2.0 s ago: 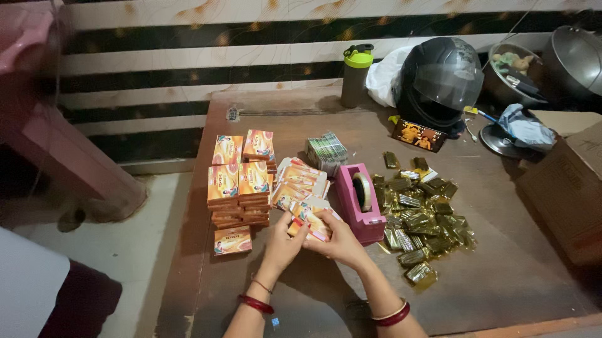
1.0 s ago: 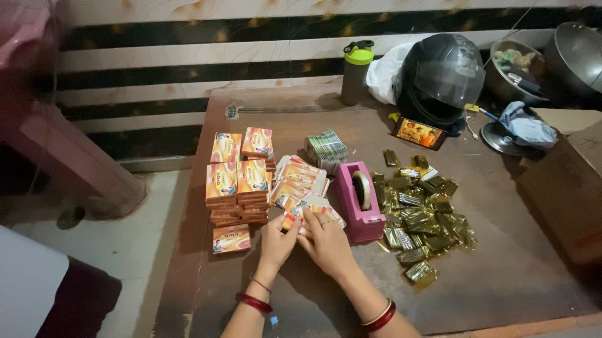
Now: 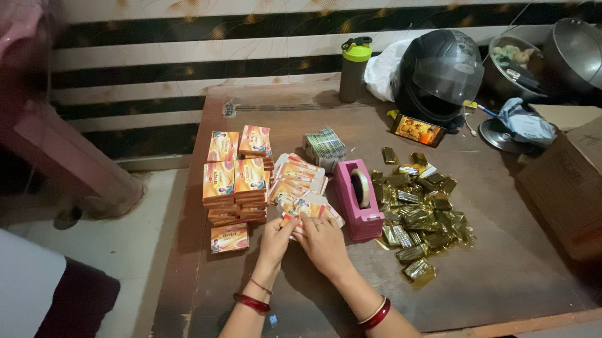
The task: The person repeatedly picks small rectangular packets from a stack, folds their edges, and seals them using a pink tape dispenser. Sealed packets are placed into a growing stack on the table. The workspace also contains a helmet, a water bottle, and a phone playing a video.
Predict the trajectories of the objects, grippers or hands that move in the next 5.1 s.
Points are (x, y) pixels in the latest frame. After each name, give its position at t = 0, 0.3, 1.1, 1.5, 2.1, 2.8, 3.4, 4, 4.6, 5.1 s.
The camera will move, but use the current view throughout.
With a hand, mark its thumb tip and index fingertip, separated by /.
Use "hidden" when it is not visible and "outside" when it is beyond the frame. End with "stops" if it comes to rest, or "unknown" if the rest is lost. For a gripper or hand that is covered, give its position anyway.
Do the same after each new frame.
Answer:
orange printed carton: (295, 225) (295, 224) (300, 228) (301, 225) (297, 224) (304, 229) stops
left hand: (295, 219)/(301, 226) (298, 216)/(282, 213) (280, 220)/(280, 201) (290, 227)/(304, 221) (289, 222)/(294, 218) (292, 226)/(288, 206) (302, 219)/(302, 211) (309, 231)/(310, 218) (299, 216)/(299, 223) (300, 220)/(290, 206)
right hand: (295, 234)/(303, 214) (297, 232)/(303, 216) (300, 227)/(304, 217) (302, 231)/(308, 209) (297, 230)/(298, 224) (311, 219)/(308, 221) (315, 214)/(313, 219) (315, 224)/(313, 228) (311, 222)/(321, 211) (310, 224)/(316, 205)

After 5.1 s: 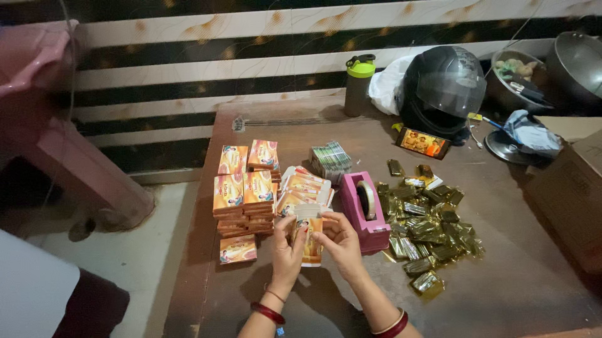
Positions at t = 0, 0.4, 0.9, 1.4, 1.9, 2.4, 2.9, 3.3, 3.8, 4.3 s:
orange printed carton: (310, 240) (312, 248) (316, 260) (317, 264) (313, 260) (314, 241) (314, 240) (310, 238) (310, 238) (316, 248)
left hand: (305, 230)/(296, 217) (304, 228)/(302, 224) (313, 236)/(307, 238) (310, 235)/(314, 242) (315, 233)/(316, 235) (323, 253)/(302, 219) (322, 249)/(304, 218) (319, 246)/(302, 212) (323, 243)/(303, 224) (311, 232)/(312, 226)
right hand: (316, 235)/(321, 216) (318, 237)/(320, 222) (329, 234)/(331, 225) (325, 242)/(321, 237) (324, 235)/(321, 230) (324, 229)/(320, 227) (324, 230)/(322, 225) (321, 235)/(315, 225) (325, 233)/(319, 223) (380, 218)/(382, 217)

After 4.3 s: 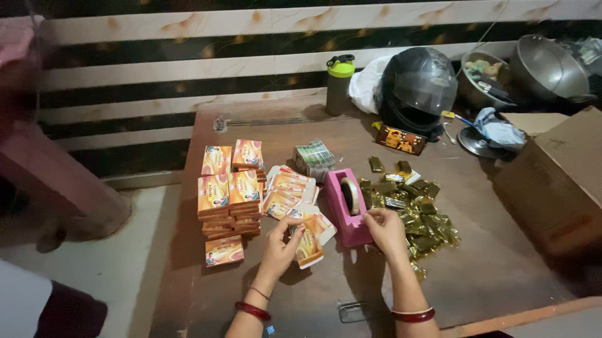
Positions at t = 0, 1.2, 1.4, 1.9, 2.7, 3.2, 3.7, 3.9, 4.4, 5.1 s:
orange printed carton: (307, 245) (308, 252) (308, 253) (310, 254) (311, 256) (311, 263) (304, 253) (303, 252) (312, 235) (305, 234)
left hand: (302, 230)/(301, 224) (305, 231)/(305, 226) (300, 229)/(303, 228) (298, 228)/(304, 227) (312, 241)/(303, 224) (321, 259)/(319, 247) (297, 230)/(297, 226) (299, 231)/(302, 227) (318, 256)/(301, 213) (320, 243)/(303, 216)
right hand: (366, 214)/(368, 213) (361, 235)/(359, 236) (352, 231)/(338, 226) (322, 229)/(313, 230) (314, 230)/(311, 225) (322, 236)/(314, 225) (311, 229)/(306, 226) (311, 233)/(309, 229) (325, 226)/(318, 221) (403, 208)/(415, 205)

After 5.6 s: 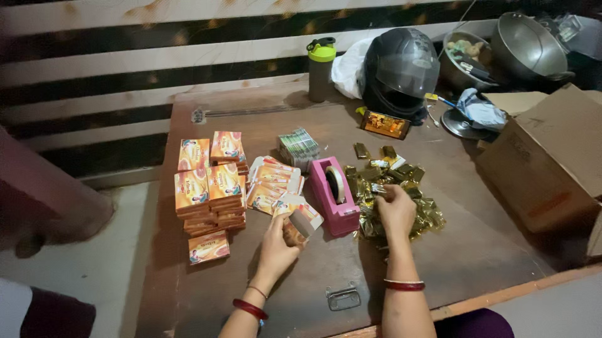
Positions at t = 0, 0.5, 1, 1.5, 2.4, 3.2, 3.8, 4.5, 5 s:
orange printed carton: (296, 230) (297, 232) (290, 229) (284, 229) (295, 236) (292, 233) (284, 233) (282, 229) (285, 233)
gold foil packet: (379, 190) (306, 221) hidden hidden hidden hidden hidden hidden hidden
left hand: (305, 239)/(291, 212) (302, 242)/(290, 215) (302, 239)/(275, 211) (298, 234)/(274, 211) (305, 246)/(292, 221) (300, 242)/(279, 208) (296, 234)/(277, 214) (296, 234)/(275, 211) (299, 239)/(284, 215)
right hand: (380, 198)/(387, 187) (315, 212)/(320, 209) (298, 228)/(307, 214) (294, 232)/(296, 223) (305, 222)/(305, 222) (303, 223)/(299, 220) (296, 232)/(290, 222) (294, 230)/(294, 212) (300, 228)/(296, 225)

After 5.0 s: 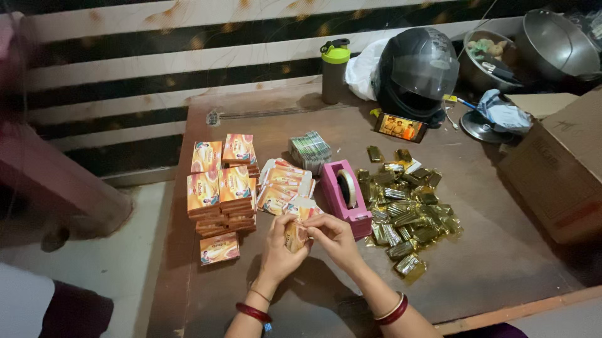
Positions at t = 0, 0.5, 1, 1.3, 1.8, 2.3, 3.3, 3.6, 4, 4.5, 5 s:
orange printed carton: (295, 235) (292, 235) (302, 234) (305, 241) (303, 249) (290, 239) (291, 249) (289, 253) (288, 256) (289, 257) (294, 259)
left hand: (309, 241)/(294, 216) (306, 238)/(293, 223) (302, 232)/(295, 216) (303, 236)/(302, 226) (304, 235)/(302, 229) (294, 230)/(295, 221) (296, 237)/(296, 228) (290, 230)/(295, 230) (282, 226)/(287, 230) (297, 235)/(289, 224) (308, 257)/(302, 240)
right hand: (310, 230)/(306, 226) (298, 238)/(303, 229) (312, 228)/(311, 213) (315, 233)/(311, 221) (312, 234)/(309, 228) (359, 209)/(358, 213) (353, 237)/(352, 237) (328, 236)/(314, 231) (309, 232)/(298, 229) (313, 227)/(304, 229) (317, 231)/(309, 225)

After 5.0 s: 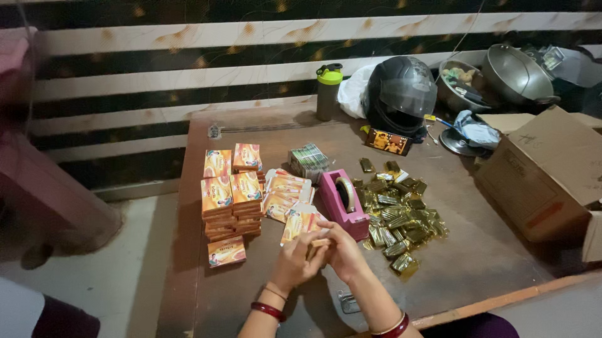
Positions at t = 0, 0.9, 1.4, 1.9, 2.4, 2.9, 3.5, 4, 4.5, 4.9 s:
orange printed carton: (317, 248) (257, 249) (230, 246) stops
orange printed carton: (300, 222) (300, 222) (300, 222) (300, 222) (303, 227) (298, 227) (298, 223) (296, 232) (295, 243) (295, 242)
left hand: (325, 249)/(319, 233) (318, 238)/(314, 232) (316, 236)/(310, 231) (318, 241)/(312, 234) (309, 234)/(302, 222) (292, 231)/(284, 222) (297, 229)/(295, 215) (298, 224)/(303, 215) (298, 228)/(303, 224) (300, 229)/(303, 223)
right hand: (328, 227)/(319, 224) (286, 242)/(281, 232) (256, 242)/(262, 230) (247, 253)/(256, 237) (363, 197)/(364, 196) (332, 214)/(334, 211) (304, 228)/(308, 205) (301, 235)/(311, 217) (307, 234)/(318, 226) (308, 237)/(317, 229)

